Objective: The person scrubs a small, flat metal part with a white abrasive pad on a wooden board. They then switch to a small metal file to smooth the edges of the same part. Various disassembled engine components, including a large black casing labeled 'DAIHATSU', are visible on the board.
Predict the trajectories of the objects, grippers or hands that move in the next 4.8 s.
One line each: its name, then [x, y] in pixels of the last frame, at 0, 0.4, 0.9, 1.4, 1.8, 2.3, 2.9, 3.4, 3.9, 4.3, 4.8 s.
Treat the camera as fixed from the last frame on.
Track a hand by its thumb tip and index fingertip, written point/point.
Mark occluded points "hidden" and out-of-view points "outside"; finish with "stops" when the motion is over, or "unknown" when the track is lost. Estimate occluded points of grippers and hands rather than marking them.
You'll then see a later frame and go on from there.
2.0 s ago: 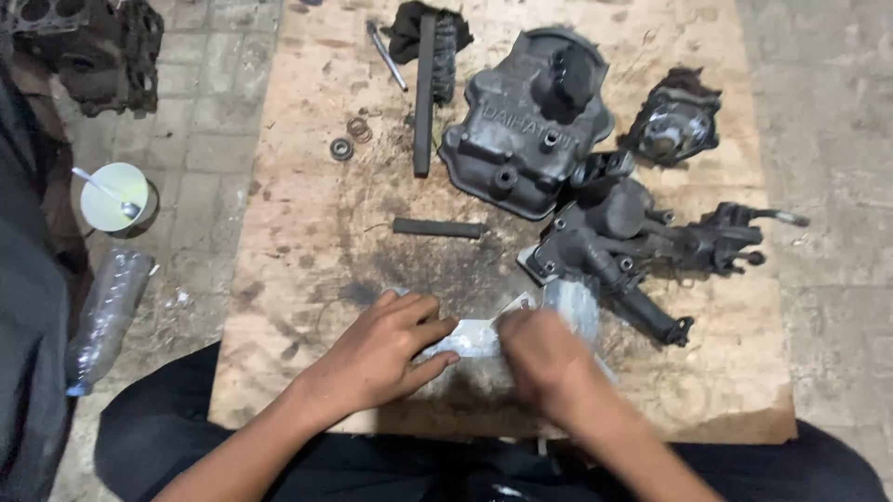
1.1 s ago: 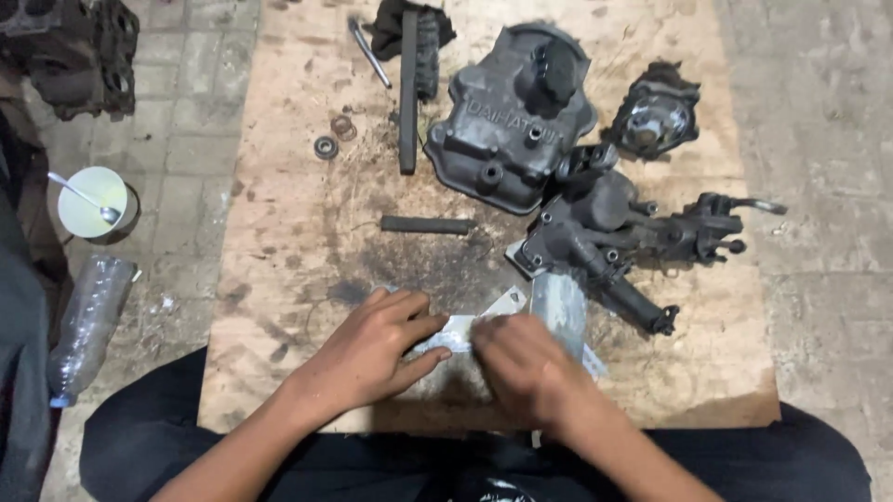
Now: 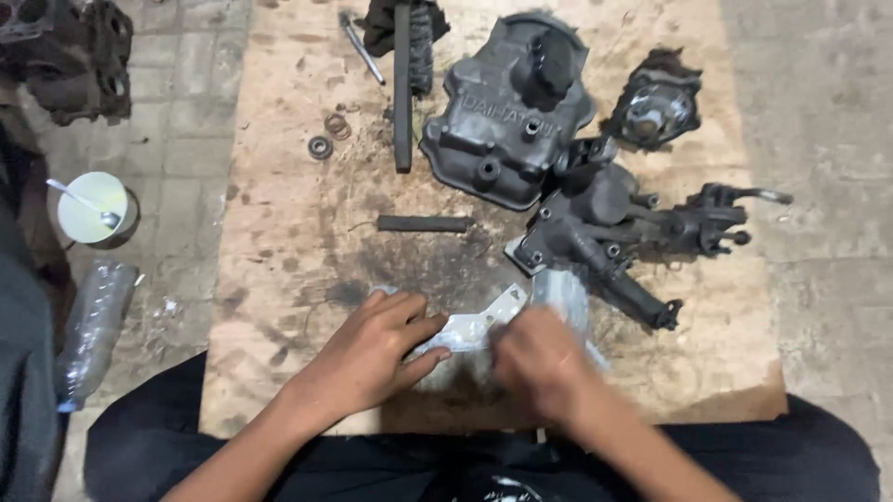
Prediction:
right hand: [494, 361]/[498, 358] [511, 339]/[511, 340] [495, 352]/[484, 335] [483, 349]/[482, 344] [508, 323]/[503, 326] [505, 333]/[501, 350] [516, 310]/[510, 327] [491, 342]/[480, 352] [468, 388]/[457, 349] [525, 337]/[509, 325] [506, 368]/[489, 374]

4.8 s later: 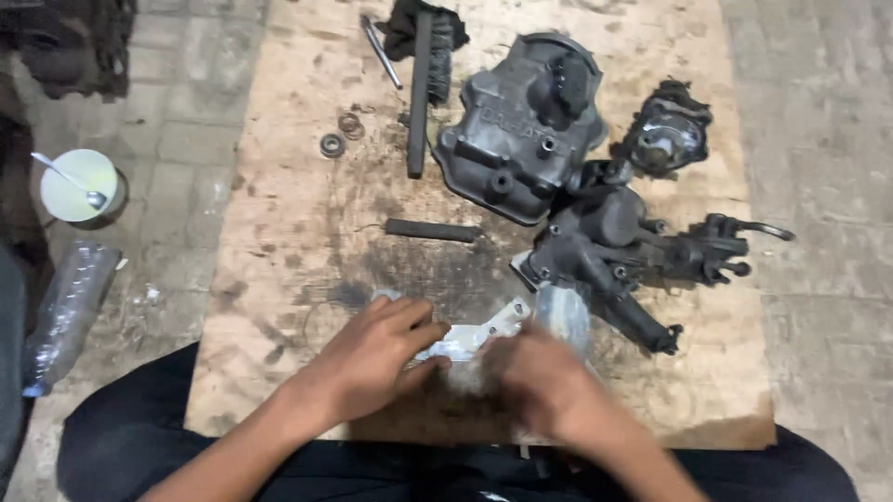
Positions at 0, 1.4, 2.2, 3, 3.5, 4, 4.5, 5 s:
left hand: [440, 364]/[445, 331] [438, 352]/[435, 333] [421, 350]/[443, 319] [420, 359]/[442, 320] [421, 357]/[441, 317] [418, 362]/[440, 322] stops
right hand: [507, 377]/[490, 381] [446, 390]/[466, 368] [455, 388]/[437, 367] [454, 391]/[461, 387] [515, 330]/[506, 322] [499, 346]/[505, 366] [503, 382]/[490, 378] [532, 332]/[522, 337]

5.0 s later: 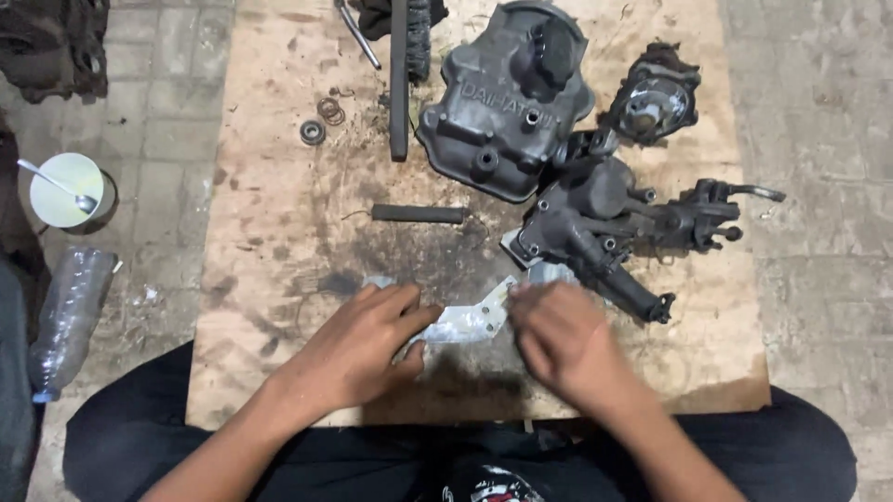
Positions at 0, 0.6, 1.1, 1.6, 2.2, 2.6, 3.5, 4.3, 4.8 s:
right hand: [526, 314]/[516, 319] [514, 306]/[510, 320] [513, 307]/[508, 308] [480, 350]/[464, 335] [492, 344]/[475, 339] [511, 320]/[501, 303] [517, 306]/[511, 293] [494, 361]/[497, 362] [500, 371]/[491, 356]

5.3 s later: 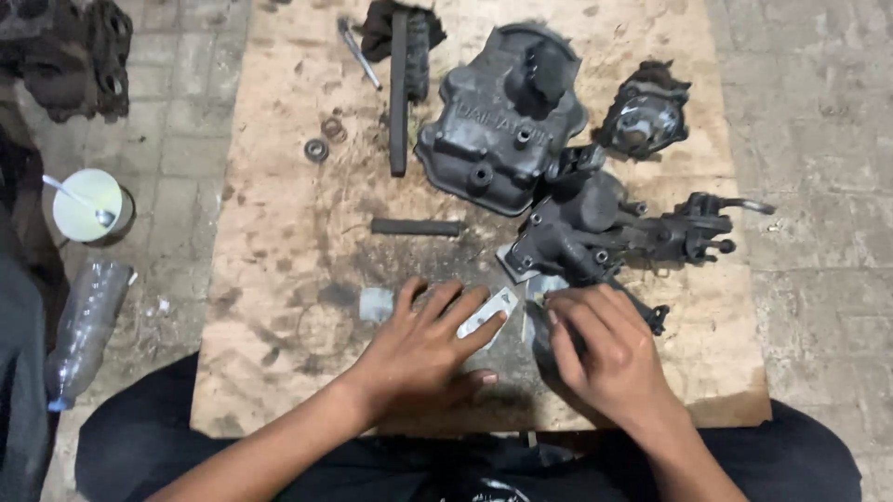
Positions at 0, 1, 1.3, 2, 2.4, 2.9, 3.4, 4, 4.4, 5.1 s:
small folded abrasive piece: [543, 301] [556, 293] [559, 286] [546, 308] [521, 307] [490, 302] [484, 311] [498, 298] [489, 307] [502, 290]
left hand: [488, 378]/[498, 314] [556, 410]/[523, 369] outside [405, 288]/[420, 273] [449, 345]/[446, 304] [454, 346]/[455, 306] stops
right hand: [556, 322]/[553, 311] [568, 319]/[563, 297] [572, 301]/[567, 283] [554, 319]/[553, 309] [523, 331]/[535, 332] [502, 323]/[497, 304] [495, 313]/[489, 315] [507, 302]/[503, 302] [500, 322]/[491, 309] [510, 295]/[512, 302]

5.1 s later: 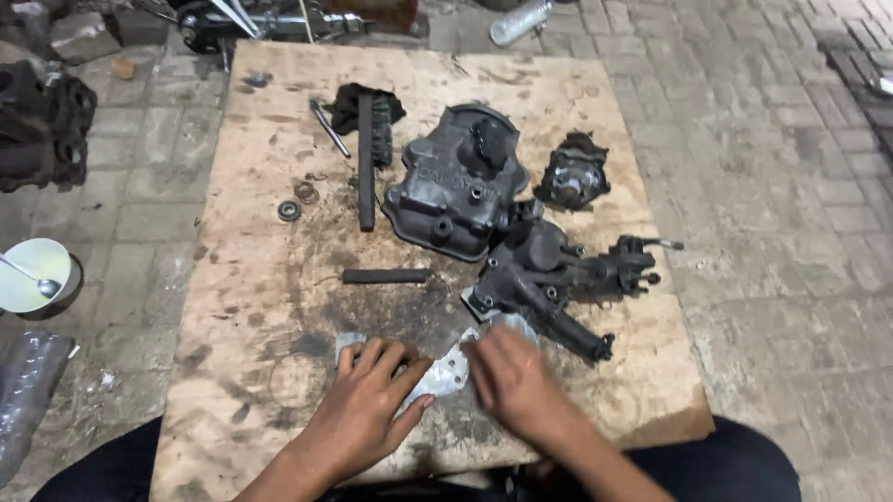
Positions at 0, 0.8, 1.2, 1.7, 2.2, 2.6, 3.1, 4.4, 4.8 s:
small folded abrasive piece: [466, 344] [455, 357] [471, 335] [470, 336] [451, 360] [472, 338] [468, 349] [464, 340] [442, 354]
right hand: [473, 348]/[475, 355] [465, 356]/[466, 361] [477, 344]/[481, 347] [478, 347]/[480, 354] [460, 366]/[461, 367] [483, 343]/[484, 348] [478, 352]/[482, 365] [472, 335]/[466, 332] [450, 351]/[448, 348]

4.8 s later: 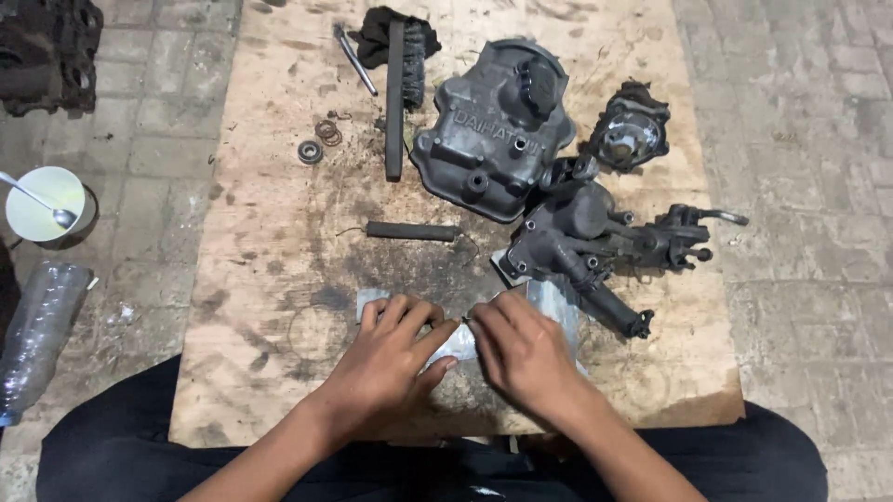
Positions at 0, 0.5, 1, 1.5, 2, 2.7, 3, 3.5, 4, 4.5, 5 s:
small folded abrasive piece: [467, 319] [484, 312] [491, 295] [488, 308] [479, 325] [483, 330] [485, 326] [482, 323] [471, 315] stops
right hand: [476, 318]/[474, 314] [494, 326]/[485, 316] [500, 300]/[499, 292] [497, 314]/[493, 318] [487, 332]/[485, 329] [492, 339]/[489, 336] [493, 330]/[491, 330] [486, 328]/[487, 326] [475, 313]/[478, 314] [485, 322]/[489, 320] [482, 321]/[481, 319]

